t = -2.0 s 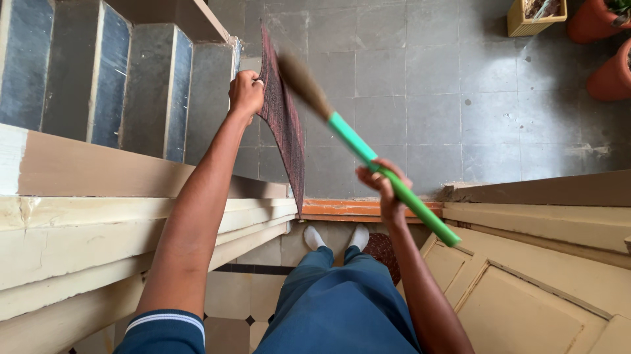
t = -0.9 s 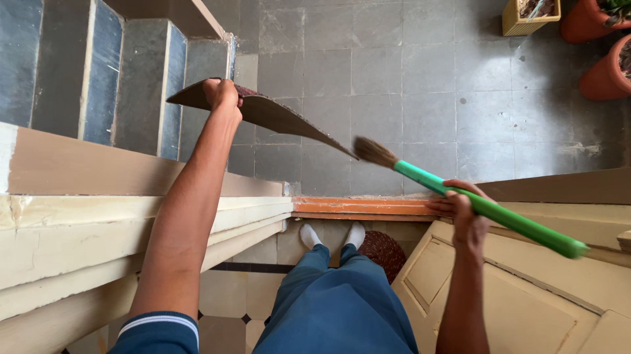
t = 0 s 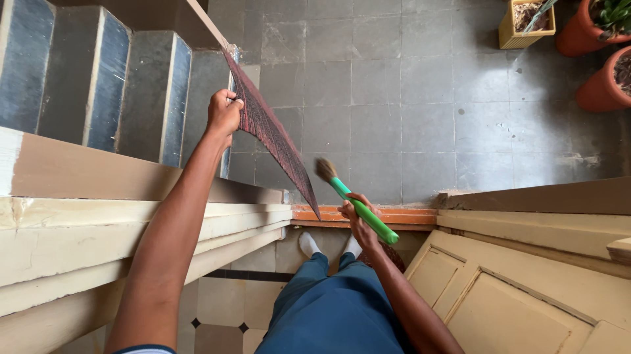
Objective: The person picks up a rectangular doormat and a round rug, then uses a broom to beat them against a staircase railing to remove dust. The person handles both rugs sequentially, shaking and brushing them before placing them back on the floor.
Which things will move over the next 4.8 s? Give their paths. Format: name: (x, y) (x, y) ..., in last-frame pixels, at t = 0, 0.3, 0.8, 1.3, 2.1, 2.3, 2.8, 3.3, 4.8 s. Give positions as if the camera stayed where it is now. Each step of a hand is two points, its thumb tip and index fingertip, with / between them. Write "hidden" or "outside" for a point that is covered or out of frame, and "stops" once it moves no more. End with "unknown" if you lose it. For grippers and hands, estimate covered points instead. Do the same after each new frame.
grass broom with green handle: (341, 188) (331, 160) (337, 167) (356, 180) (364, 195) (363, 189) (361, 157) (343, 188) (323, 298)
dark maroon rectangular doormat: (268, 133) (273, 133) (278, 141) (281, 147) (275, 146) (272, 143) (277, 151) (278, 160) (310, 201)
left hand: (242, 103)/(239, 98) (254, 110)/(249, 104) (262, 118)/(259, 113) (259, 120)/(256, 118) (254, 118)/(250, 114) (258, 126)/(255, 120) (259, 141)/(255, 134) (258, 137)/(254, 130) (282, 219)/(282, 212)
right hand: (347, 200)/(347, 194) (352, 195)/(350, 181) (354, 193)/(349, 182) (403, 216)/(393, 200) (413, 242)/(403, 228) (388, 217)/(380, 208) (378, 202)/(376, 189) (362, 218)/(359, 206) (338, 315)/(345, 298)

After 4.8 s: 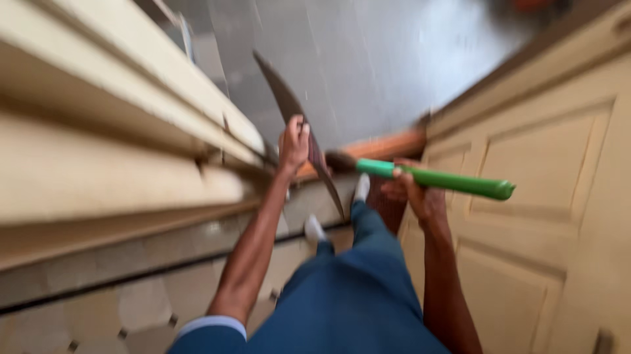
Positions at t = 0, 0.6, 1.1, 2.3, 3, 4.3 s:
grass broom with green handle: (376, 168) (357, 284) outside outside (390, 293) (426, 285)
dark maroon rectangular doormat: (309, 143) (319, 184) (303, 244) (264, 257) stops
round maroon speckled rug: (388, 206) (388, 206) (388, 206) (388, 206) (388, 206) (333, 177)
left hand: (306, 126)/(303, 122) (311, 217)/(311, 210) (293, 281)/(294, 274) (263, 302)/(269, 289) (352, 237)/(349, 234) (347, 177)/(345, 174)
right hand: (397, 172)/(394, 163) (377, 300)/(378, 281) outside outside (394, 316)/(397, 304) (441, 353)/(438, 339)

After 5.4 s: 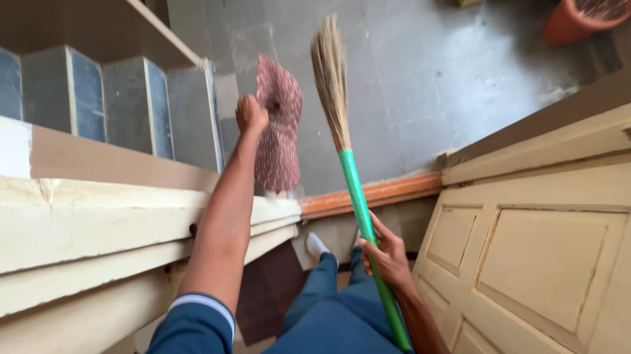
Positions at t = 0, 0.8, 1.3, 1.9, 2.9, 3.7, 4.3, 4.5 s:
grass broom with green handle: (353, 183) (293, 197) (323, 197) (302, 177) (300, 137) (297, 123) (301, 126) (320, 122)
round maroon speckled rug: (279, 123) (238, 136) (249, 121) (251, 110) (275, 118) (279, 127) (257, 115) (256, 134)
left hand: (261, 112)/(255, 107) (223, 111)/(217, 106) (225, 103)/(220, 99) (235, 88)/(233, 89) (262, 98)/(261, 97) (269, 113)/(267, 107) (246, 107)/(248, 104) (238, 116)/(240, 110)
right hand: (359, 249)/(366, 215) (321, 251)/(323, 218) (341, 251)/(345, 216) (342, 227)/(325, 200) (313, 153)/(309, 132) (307, 117)/(305, 113) (331, 134)/(326, 127) (330, 150)/(330, 139)

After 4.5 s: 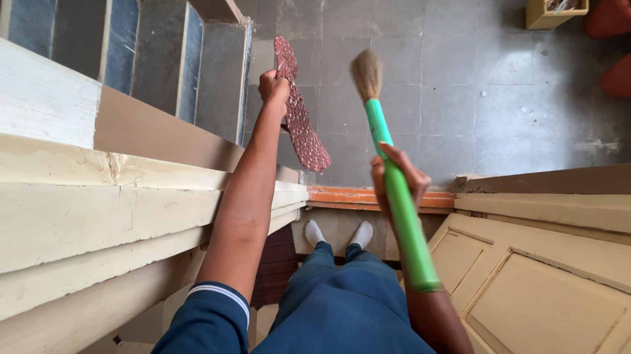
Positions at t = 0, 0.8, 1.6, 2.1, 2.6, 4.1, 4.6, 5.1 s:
grass broom with green handle: (379, 126) (360, 146) (338, 167) (399, 141) (393, 132) (358, 144) (355, 146) (346, 160)
round maroon speckled rug: (297, 110) (302, 130) (299, 144) (294, 116) (273, 93) (288, 98) (282, 77) (277, 91)
left hand: (281, 86)/(285, 80) (281, 96)/(281, 95) (289, 95)/(290, 98) (273, 71)/(272, 78) (242, 42)/(248, 49) (258, 36)/(265, 47) (268, 45)/(275, 51) (260, 44)/(264, 51)
right hand: (381, 158)/(383, 146) (389, 170)/(384, 159) (349, 206)/(349, 192) (414, 197)/(415, 179) (399, 193)/(402, 175) (373, 193)/(373, 175) (378, 178)/(377, 163) (371, 180)/(367, 169)

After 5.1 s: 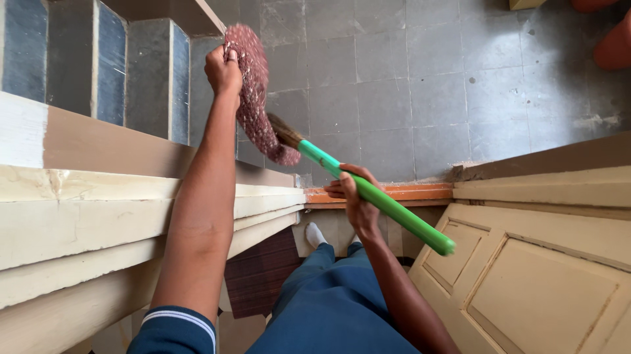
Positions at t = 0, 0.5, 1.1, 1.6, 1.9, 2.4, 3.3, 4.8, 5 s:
grass broom with green handle: (320, 157) (310, 171) (351, 151) (418, 127) (354, 147) (327, 157) (339, 158) (348, 173) (319, 183)
round maroon speckled rug: (253, 94) (247, 84) (245, 86) (282, 79) (264, 73) (245, 93) (244, 110) (250, 113) (259, 99)
left hand: (231, 50)/(236, 57) (216, 46)/(210, 47) (222, 56)/(219, 50) (228, 48)/(233, 45) (239, 42)/(253, 44) (226, 65)/(228, 51) (212, 68)/(207, 58) (226, 83)/(225, 76) (222, 87)/(223, 80)
right hand: (346, 175)/(342, 165) (332, 196)/(327, 187) (383, 179)/(380, 167) (429, 171)/(435, 157) (375, 191)/(373, 178) (350, 195)/(345, 184) (350, 200)/(347, 190) (374, 215)/(370, 204) (358, 217)/(352, 207)

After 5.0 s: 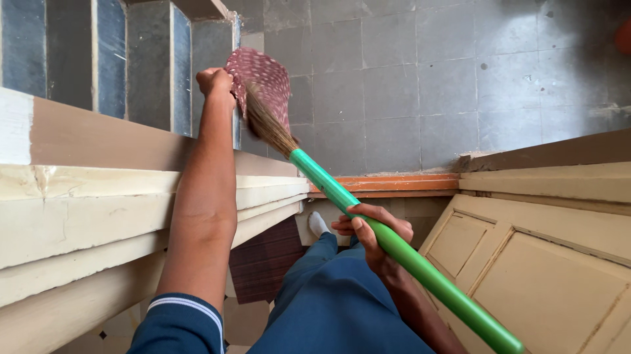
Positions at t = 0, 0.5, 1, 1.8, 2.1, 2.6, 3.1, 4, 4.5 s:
grass broom with green handle: (321, 179) (356, 160) (382, 151) (348, 149) (342, 148) (349, 151) (345, 162) (405, 174) (440, 159)
round maroon speckled rug: (262, 88) (254, 95) (246, 96) (258, 86) (263, 81) (273, 92) (252, 82) (289, 76) hidden
left hand: (224, 76)/(225, 68) (223, 71)/(221, 61) (221, 66)/(218, 58) (225, 51)/(226, 43) (225, 53)/(227, 50) (240, 56)/(241, 53) (224, 61)/(219, 49) (257, 47)/(249, 35) unknown
right hand: (361, 215)/(354, 204) (399, 201)/(392, 188) (415, 191)/(409, 177) (379, 166)/(372, 160) (369, 171)/(363, 164) (343, 170)/(342, 162) (365, 182)/(359, 174) (428, 194)/(424, 187) (457, 190)/(458, 181)

